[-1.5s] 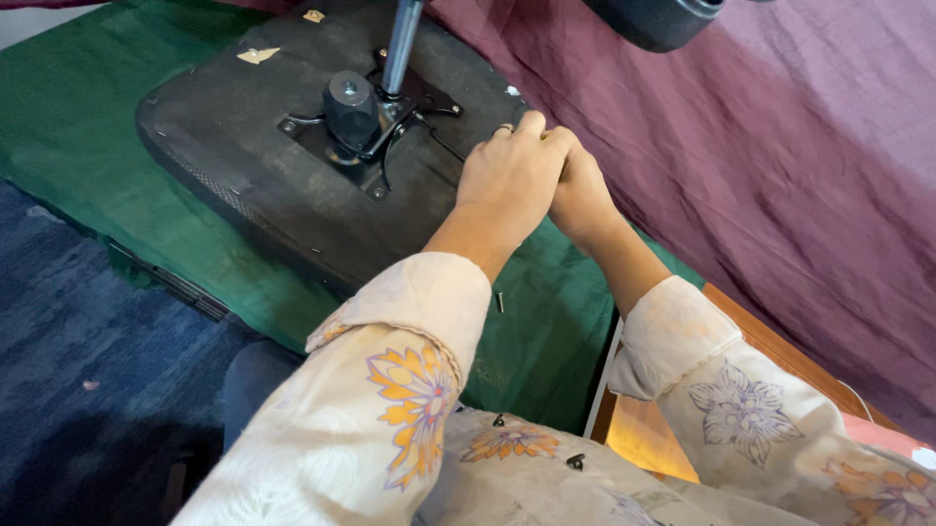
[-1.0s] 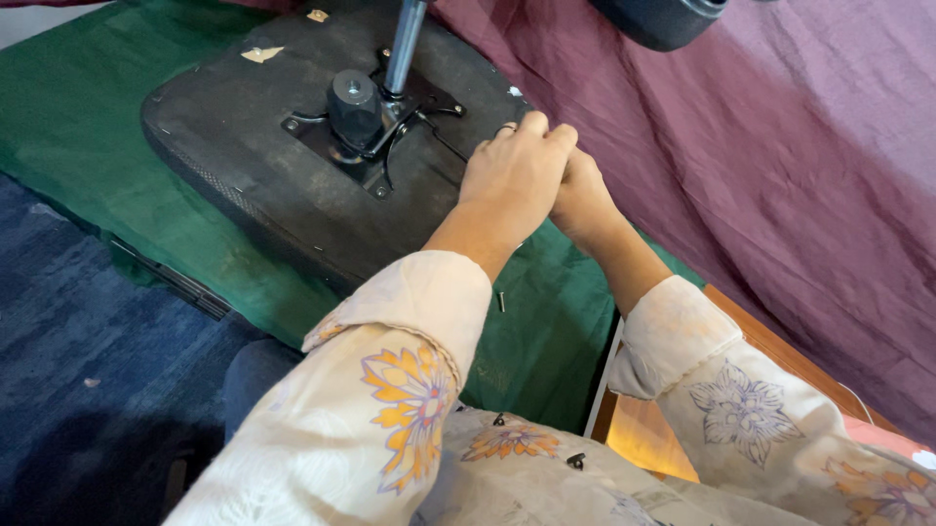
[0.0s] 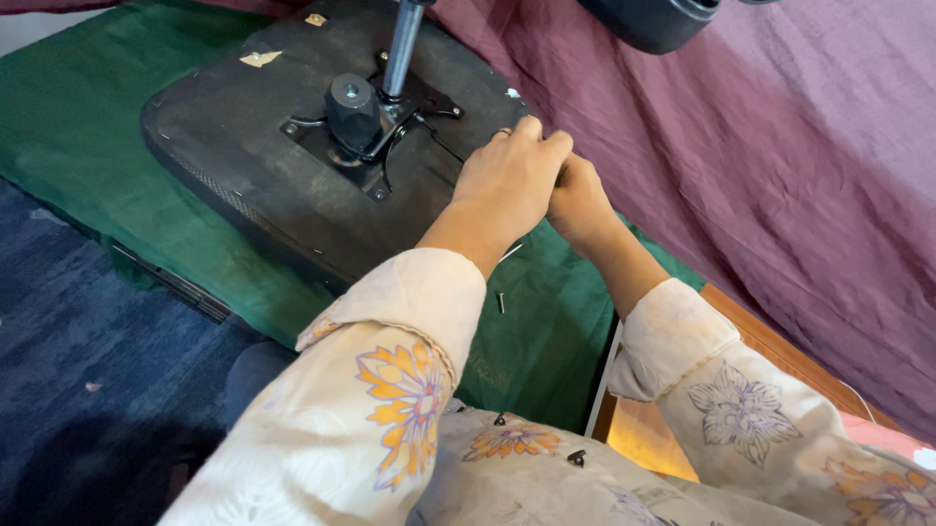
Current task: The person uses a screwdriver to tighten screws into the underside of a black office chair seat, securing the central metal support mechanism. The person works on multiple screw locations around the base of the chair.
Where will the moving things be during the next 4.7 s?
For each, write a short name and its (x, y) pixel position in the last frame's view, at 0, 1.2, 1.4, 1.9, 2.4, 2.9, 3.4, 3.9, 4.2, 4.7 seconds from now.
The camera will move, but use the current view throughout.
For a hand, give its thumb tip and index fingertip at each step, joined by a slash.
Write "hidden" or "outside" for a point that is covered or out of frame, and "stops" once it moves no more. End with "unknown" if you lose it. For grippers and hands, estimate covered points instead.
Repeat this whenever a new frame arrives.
left hand: (548, 169)/(553, 152) (541, 178)/(529, 145) (548, 180)/(542, 149) (530, 163)/(517, 137) (534, 164)/(556, 131) (562, 158)/(546, 130) (488, 182)/(493, 158) (509, 176)/(515, 151) (522, 172)/(523, 138) (525, 178)/(529, 138)
right hand: (525, 178)/(523, 166) (519, 184)/(511, 162) (520, 183)/(514, 163) (520, 180)/(524, 148) (537, 174)/(536, 133) (532, 172)/(526, 151) (538, 151)/(540, 131) (527, 174)/(532, 136) (531, 169)/(538, 129) (533, 161)/(539, 120)

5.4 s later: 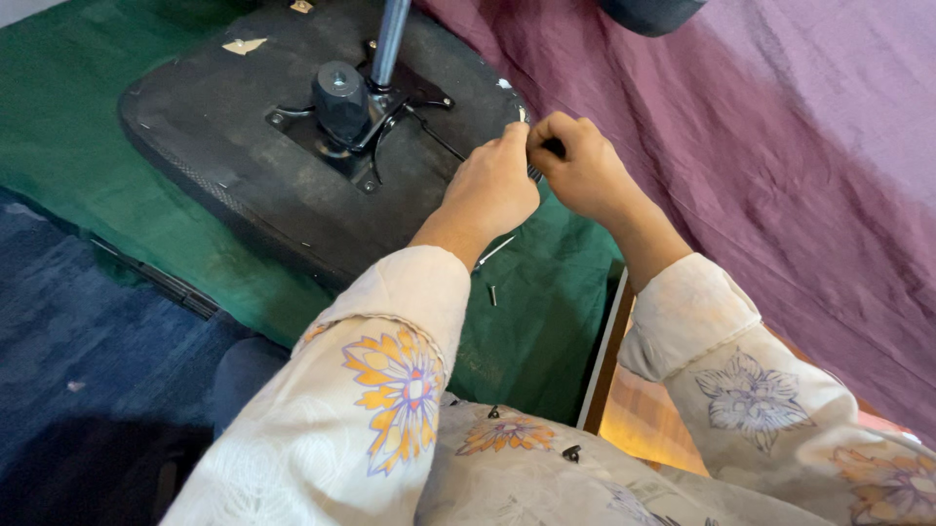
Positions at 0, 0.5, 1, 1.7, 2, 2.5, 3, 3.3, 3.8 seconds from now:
large black-handled screwdriver: (548, 148) (535, 153) (536, 149) (525, 146) (533, 133) (528, 140) (535, 130) (541, 145) hidden
left hand: (524, 176)/(520, 139) (506, 174)/(502, 128) (508, 173)/(503, 128) (502, 174)/(497, 134) (513, 169)/(503, 125) (501, 161)/(496, 130) (516, 157)/(525, 110) (521, 135)/(526, 124) (534, 140)/(496, 122)
right hand: (530, 151)/(534, 144) (556, 160)/(540, 131) (524, 142)/(542, 112) (528, 147)/(528, 110) (519, 139)/(539, 116) (530, 144)/(541, 117) (521, 145)/(531, 104) (516, 151)/(531, 110) (512, 184)/(511, 155)

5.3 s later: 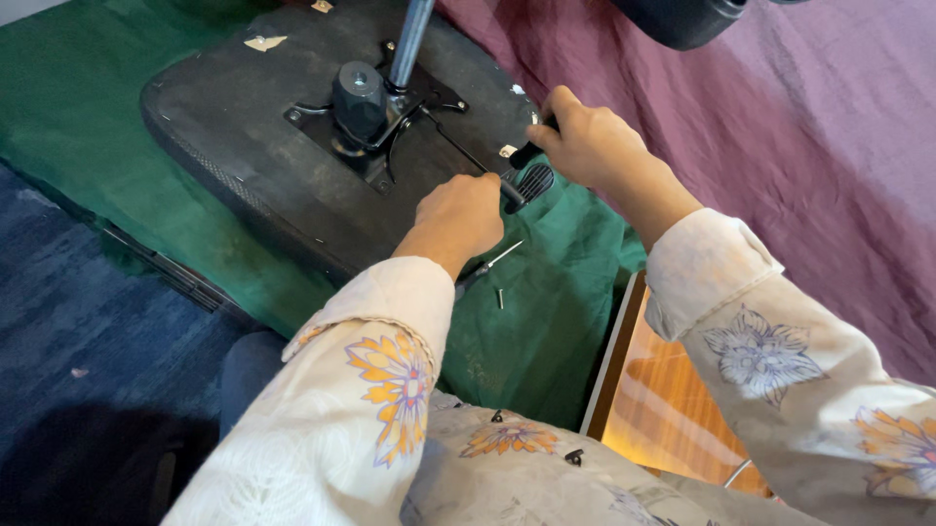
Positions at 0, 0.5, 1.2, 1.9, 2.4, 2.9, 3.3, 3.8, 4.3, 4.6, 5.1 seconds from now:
large black-handled screwdriver: (524, 153) (520, 162) (459, 254) (430, 256) (426, 263) (470, 279) (470, 276) (471, 277) (467, 271) (470, 265) (544, 241)
small silver screw: hidden hidden hidden hidden (524, 254) (532, 280) (531, 284) (522, 298) stops
left hand: (481, 214)/(486, 197) (482, 217)/(489, 200) (455, 237)/(440, 220) (447, 249)/(433, 222) (445, 258)/(432, 226) (461, 286)/(470, 247) (461, 290)/(467, 249) (465, 286)/(463, 251) (455, 287)/(457, 252) (456, 271)/(464, 244) (398, 281)/(352, 293)
right hand: (534, 133)/(552, 119) (549, 168)/(524, 158) (463, 266)/(444, 248) (490, 236)/(490, 218) (528, 267)/(535, 254) (526, 294)/(532, 284) (526, 300)/(531, 290) (528, 297)/(528, 290) (455, 309)/(467, 255) (464, 299)/(467, 257) (562, 210)/(551, 223)

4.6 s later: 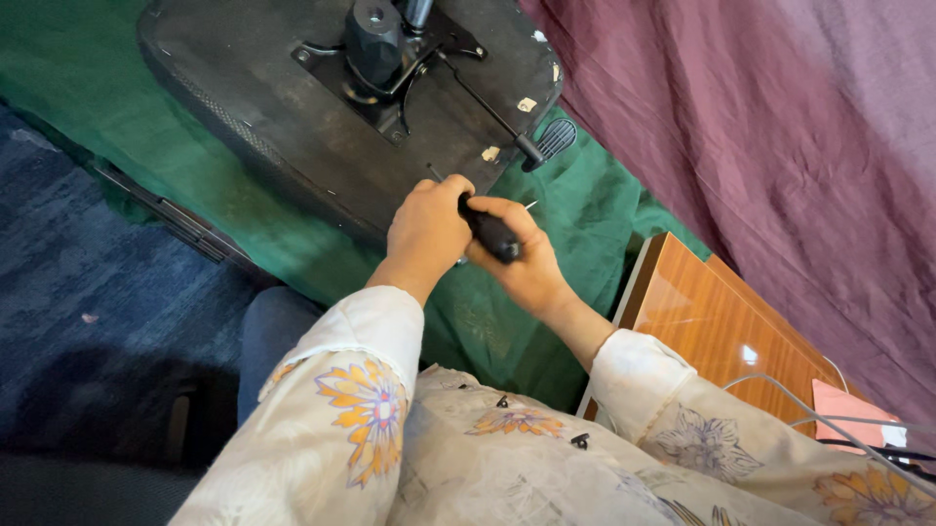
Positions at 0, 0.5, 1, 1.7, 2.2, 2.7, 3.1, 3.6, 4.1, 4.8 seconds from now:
black office chair: (366, 86) (366, 86) (366, 86) (367, 72) (358, 55) (352, 46) (336, 43) stops
large black-handled screwdriver: (475, 215) (555, 191) (562, 183) (571, 182) (520, 229) (513, 236) (512, 221) (518, 112) (508, 136) (507, 136)
left hand: (460, 221)/(470, 192) (399, 229)/(351, 240) (402, 220)/(382, 240) (358, 207)/(320, 223) (269, 186)/(232, 198) (246, 191)/(205, 200) (326, 206)/(294, 234) (464, 170)/(467, 137) (448, 178)/(434, 186) (445, 181)/(430, 186)
right hand: (468, 250)/(472, 206) (577, 158)/(564, 172) (562, 152)/(567, 153) (568, 138)/(566, 145) (507, 185)/(514, 196) (495, 190)/(497, 209) (493, 185)/(493, 195) (540, 111)/(563, 76) (523, 133)/(540, 101) (519, 136)/(537, 99)

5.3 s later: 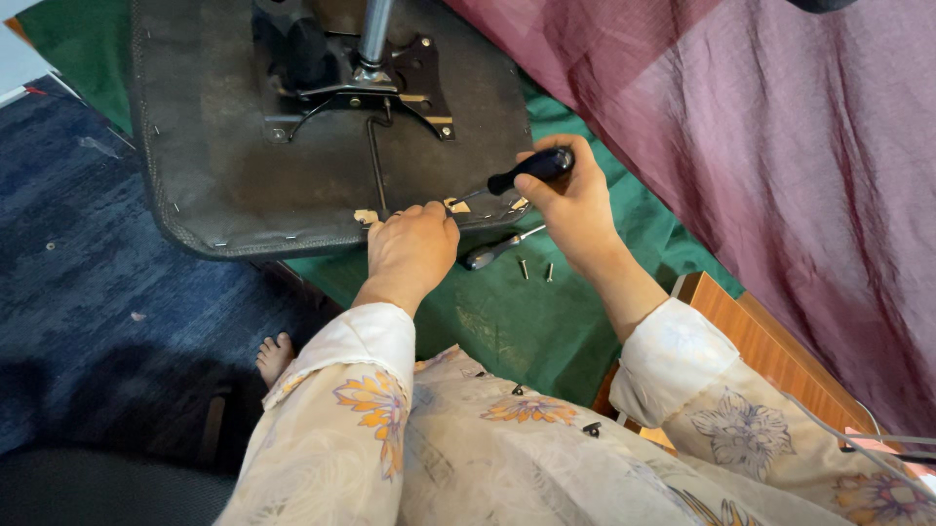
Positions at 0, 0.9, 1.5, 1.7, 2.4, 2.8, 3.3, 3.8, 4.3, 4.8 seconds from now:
large black-handled screwdriver: (507, 181) (499, 174) (490, 155) (487, 162) (495, 166) (502, 151) (505, 147) (496, 153) (503, 144) (499, 151)
left hand: (449, 220)/(434, 222) (459, 218)/(453, 193) (492, 176)/(476, 156) (487, 187)/(468, 171) (503, 196)/(464, 140) (510, 176)/(493, 148) (509, 173)/(492, 149) (492, 177)/(482, 154) (502, 165)/(489, 140) (504, 175)/(491, 143)
right hand: (520, 181)/(538, 147) (507, 182)/(528, 139) (490, 155)/(501, 132) (496, 171)/(490, 136) (496, 177)/(496, 145) (503, 167)/(500, 141) (490, 147)/(506, 128) (499, 145)/(510, 122) (494, 132)/(514, 106) (507, 147)/(509, 130)

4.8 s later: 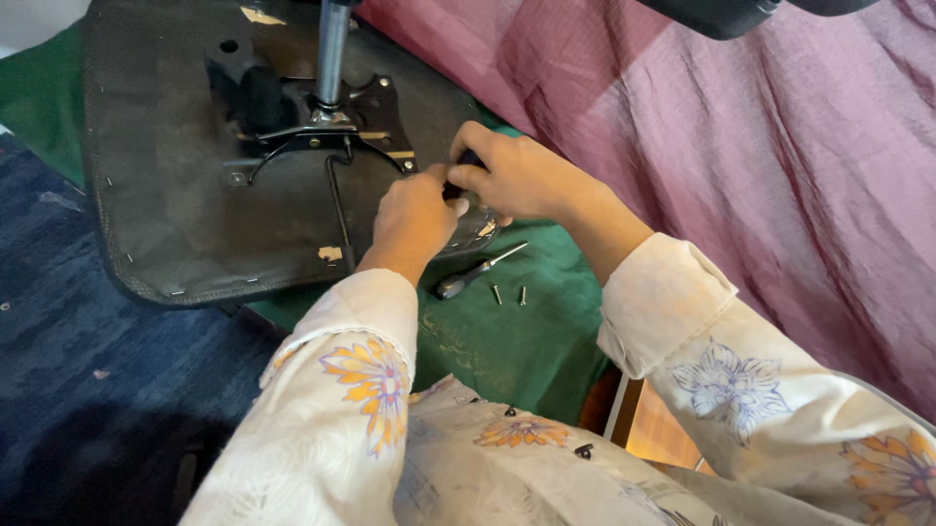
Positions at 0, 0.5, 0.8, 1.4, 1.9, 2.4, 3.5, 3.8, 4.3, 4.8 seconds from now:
right hand: (459, 176)/(461, 161) (458, 169)/(469, 165) (466, 184)/(452, 163) (459, 183)/(451, 162) (461, 189)/(446, 169) (457, 173)/(450, 153) (460, 169)/(456, 158) (451, 154)/(468, 137) (451, 166)/(456, 137) (443, 173)/(441, 152)

